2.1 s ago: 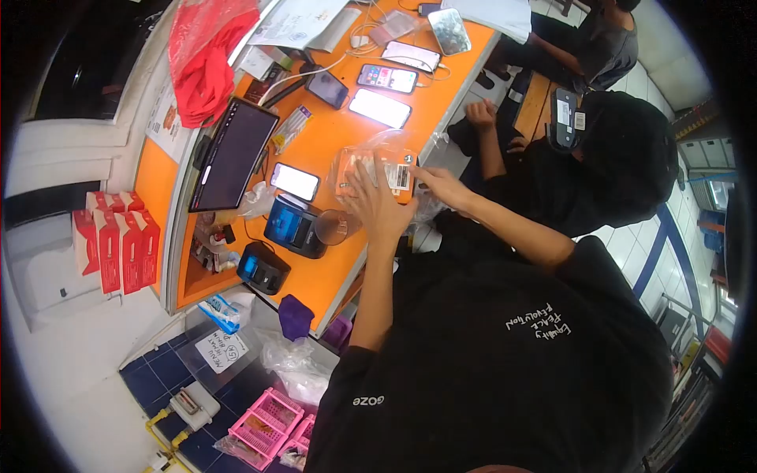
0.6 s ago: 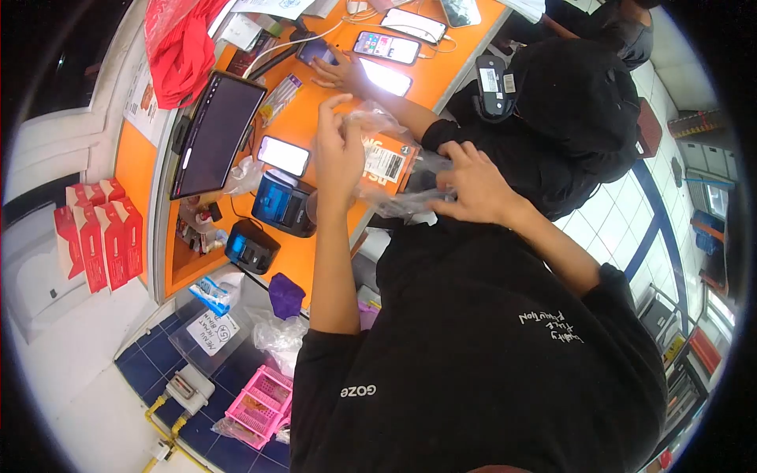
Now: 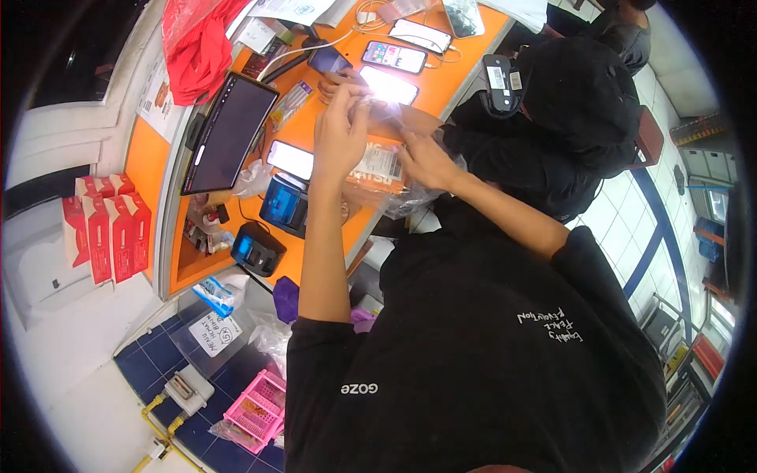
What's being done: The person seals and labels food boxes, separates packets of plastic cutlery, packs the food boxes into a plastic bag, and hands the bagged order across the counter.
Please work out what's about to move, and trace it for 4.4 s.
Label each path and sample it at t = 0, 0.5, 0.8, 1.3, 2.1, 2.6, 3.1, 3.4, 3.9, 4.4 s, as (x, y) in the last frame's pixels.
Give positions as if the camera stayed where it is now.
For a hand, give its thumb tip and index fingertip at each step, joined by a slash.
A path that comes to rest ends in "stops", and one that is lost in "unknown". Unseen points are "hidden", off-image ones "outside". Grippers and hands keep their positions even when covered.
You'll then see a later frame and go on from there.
stack of orange food boxes: (378, 167) (383, 176) (371, 178) (373, 181) (383, 168) (380, 166) (377, 162) (391, 170) (374, 167) (360, 152)
clear plastic bag: (400, 168) (411, 182) (400, 176) (407, 183) (413, 172) (417, 171) (413, 180) (416, 178) (370, 159) (331, 149)
left hand: (366, 99)/(368, 93) (376, 143)/(364, 129) (385, 229)/(377, 221) (395, 216)/(392, 205) (432, 197)/(432, 190) (410, 163)/(378, 152) (426, 175)/(421, 162) (390, 136)/(389, 136) (310, 118)/(309, 105) (263, 132)/(256, 121)
right hand: (395, 148)/(402, 139) (387, 177)/(412, 146) (390, 176)/(408, 148) (398, 168)/(406, 166) (410, 172)/(411, 180) (411, 182)/(415, 162) (416, 192)/(419, 163) (412, 186)/(414, 156) (398, 170)/(406, 159) (396, 157)/(387, 148)

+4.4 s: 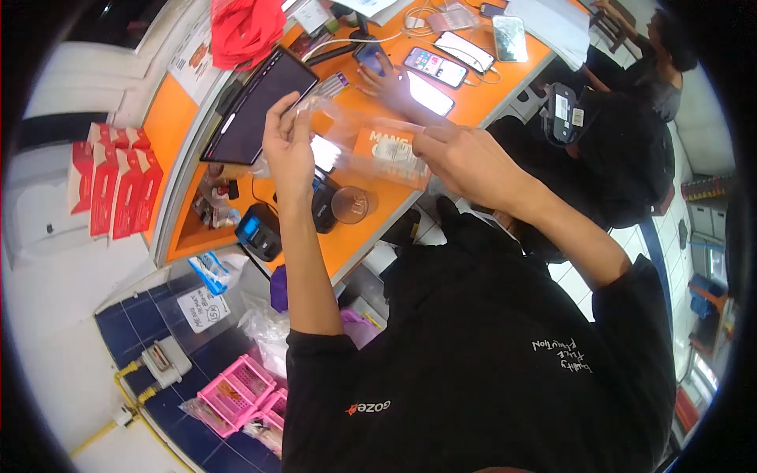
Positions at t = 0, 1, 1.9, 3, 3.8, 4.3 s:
clear plastic bag: (364, 144) (386, 170) stops
bundle of wrapped black cutlery: hidden hidden (342, 472) outside outside (453, 433)
left hand: (304, 113)/(298, 100) (428, 396)/(420, 393) (446, 457)/(447, 457) (448, 456)/(448, 458) outside (448, 423)/(444, 418)
right hand: (436, 165)/(429, 154) (425, 345)/(434, 340) (352, 465)/(349, 463) (347, 469)/(333, 470) outside (459, 435)/(460, 423)

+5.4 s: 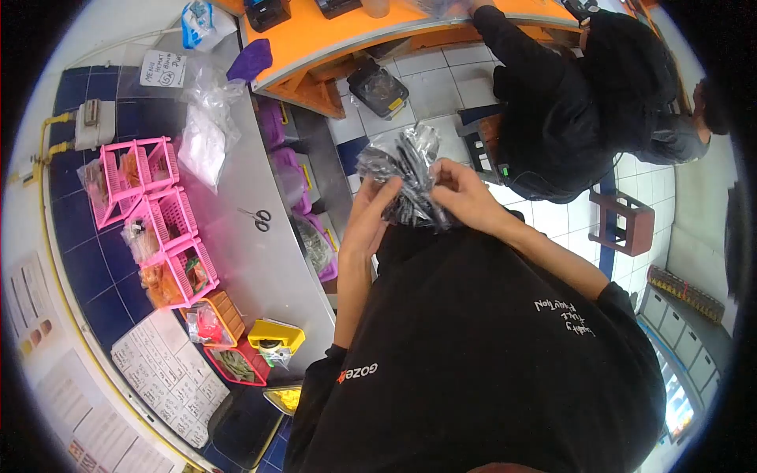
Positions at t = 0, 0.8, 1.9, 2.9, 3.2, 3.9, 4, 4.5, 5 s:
bundle of wrapped black cutlery: (402, 177) (426, 169) (417, 200) (426, 151) (410, 160) (397, 170) (397, 171) (401, 191) (410, 197)
left hand: (392, 178)/(392, 173) (404, 189)/(402, 177) (436, 218)/(423, 199) (418, 177)/(408, 162) (435, 176)/(411, 150) (436, 180)/(403, 160) (438, 181)/(403, 160) (403, 185)/(404, 175) (438, 201)/(424, 183)
right hand: (431, 194)/(427, 183) (424, 186)/(424, 166) (446, 213)/(436, 191) (457, 151)/(443, 132) (450, 171)/(442, 146) (454, 183)/(450, 171) (455, 185)/(452, 176) (439, 198)/(437, 194) (434, 183)/(433, 172)

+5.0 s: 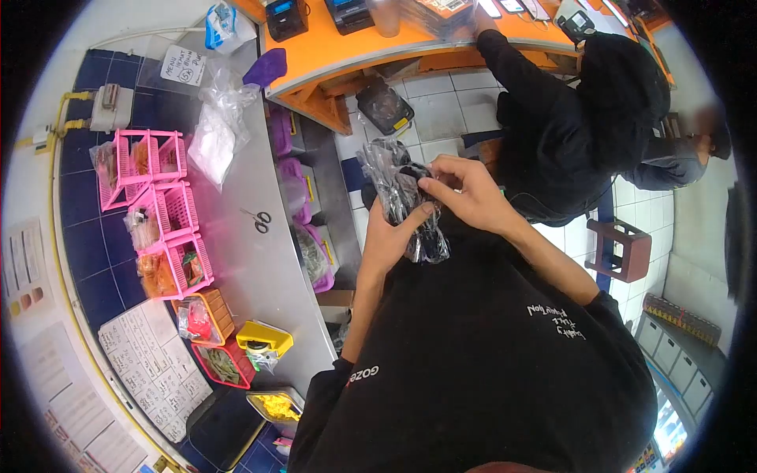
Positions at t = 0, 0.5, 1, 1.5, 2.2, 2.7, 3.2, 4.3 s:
bundle of wrapped black cutlery: (402, 199) (408, 197) (387, 202) (296, 287) (215, 326) (203, 320) (200, 307) (188, 333)
black-handled scissors: (258, 220) (258, 220) (258, 220) (258, 220) (231, 253) (216, 297) (229, 292) (245, 257)
left hand: (429, 206)/(417, 189) (434, 203)/(423, 190) (389, 194)/(389, 187) (311, 283)/(302, 272) (219, 328)/(217, 318) (211, 317)/(206, 313) (210, 303)/(204, 301) (199, 337)/(197, 337)
right hand: (426, 188)/(426, 178) (440, 162)/(444, 173) (419, 186)/(424, 165) (311, 283)/(308, 278) (233, 265)/(233, 259) (205, 308)/(209, 303) (214, 303)/(219, 299) (235, 268)/(231, 261)

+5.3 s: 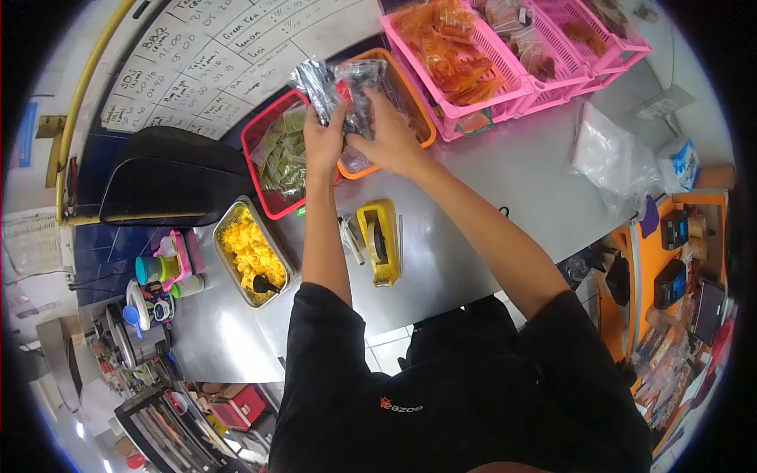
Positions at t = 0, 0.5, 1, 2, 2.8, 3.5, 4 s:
bundle of wrapped black cutlery: (329, 95) (315, 108) (624, 242) (626, 403) (614, 410) (615, 409) (614, 388)
left hand: (343, 102)/(339, 101) (313, 113)/(320, 102) (614, 262)/(614, 250) (615, 405)/(610, 402) (606, 413)/(612, 403) (610, 413)/(608, 403) (605, 386)/(607, 371)
right hand: (351, 137)/(366, 92) (344, 123)/(344, 96) (627, 282)/(641, 259) (614, 415)/(615, 415) (604, 419)/(604, 420) (609, 417)/(612, 420) (608, 398)/(618, 397)

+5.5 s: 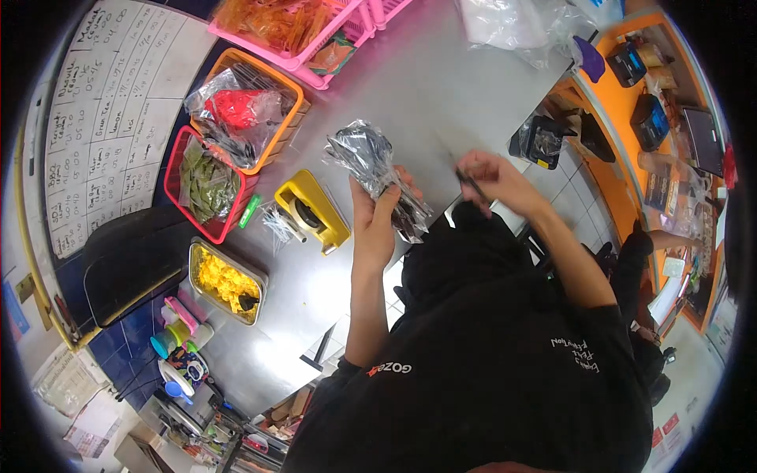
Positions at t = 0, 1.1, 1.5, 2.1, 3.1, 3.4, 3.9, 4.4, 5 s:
bundle of wrapped black cutlery: (376, 175) (422, 164) (424, 146) (598, 220) (648, 278) (650, 280) (644, 281) (649, 283) (649, 268)
black-handled scissors: (462, 173) (494, 208) (467, 149) (467, 141) stops
left hand: (394, 186)/(381, 163) (431, 182)/(432, 165) (434, 151)/(429, 138) (601, 227)/(593, 200) (649, 268)/(644, 270) (651, 281)/(646, 274) (644, 268)/(638, 277) (647, 281)/(644, 280) (634, 277)/(635, 267)
right hand: (466, 190)/(457, 171) (485, 220)/(483, 210) (455, 161)/(465, 150) (597, 246)/(597, 230) (646, 290)/(648, 274) (649, 289)/(651, 276) (645, 289)/(646, 278) (646, 291)/(648, 284) (648, 289)/(654, 277)

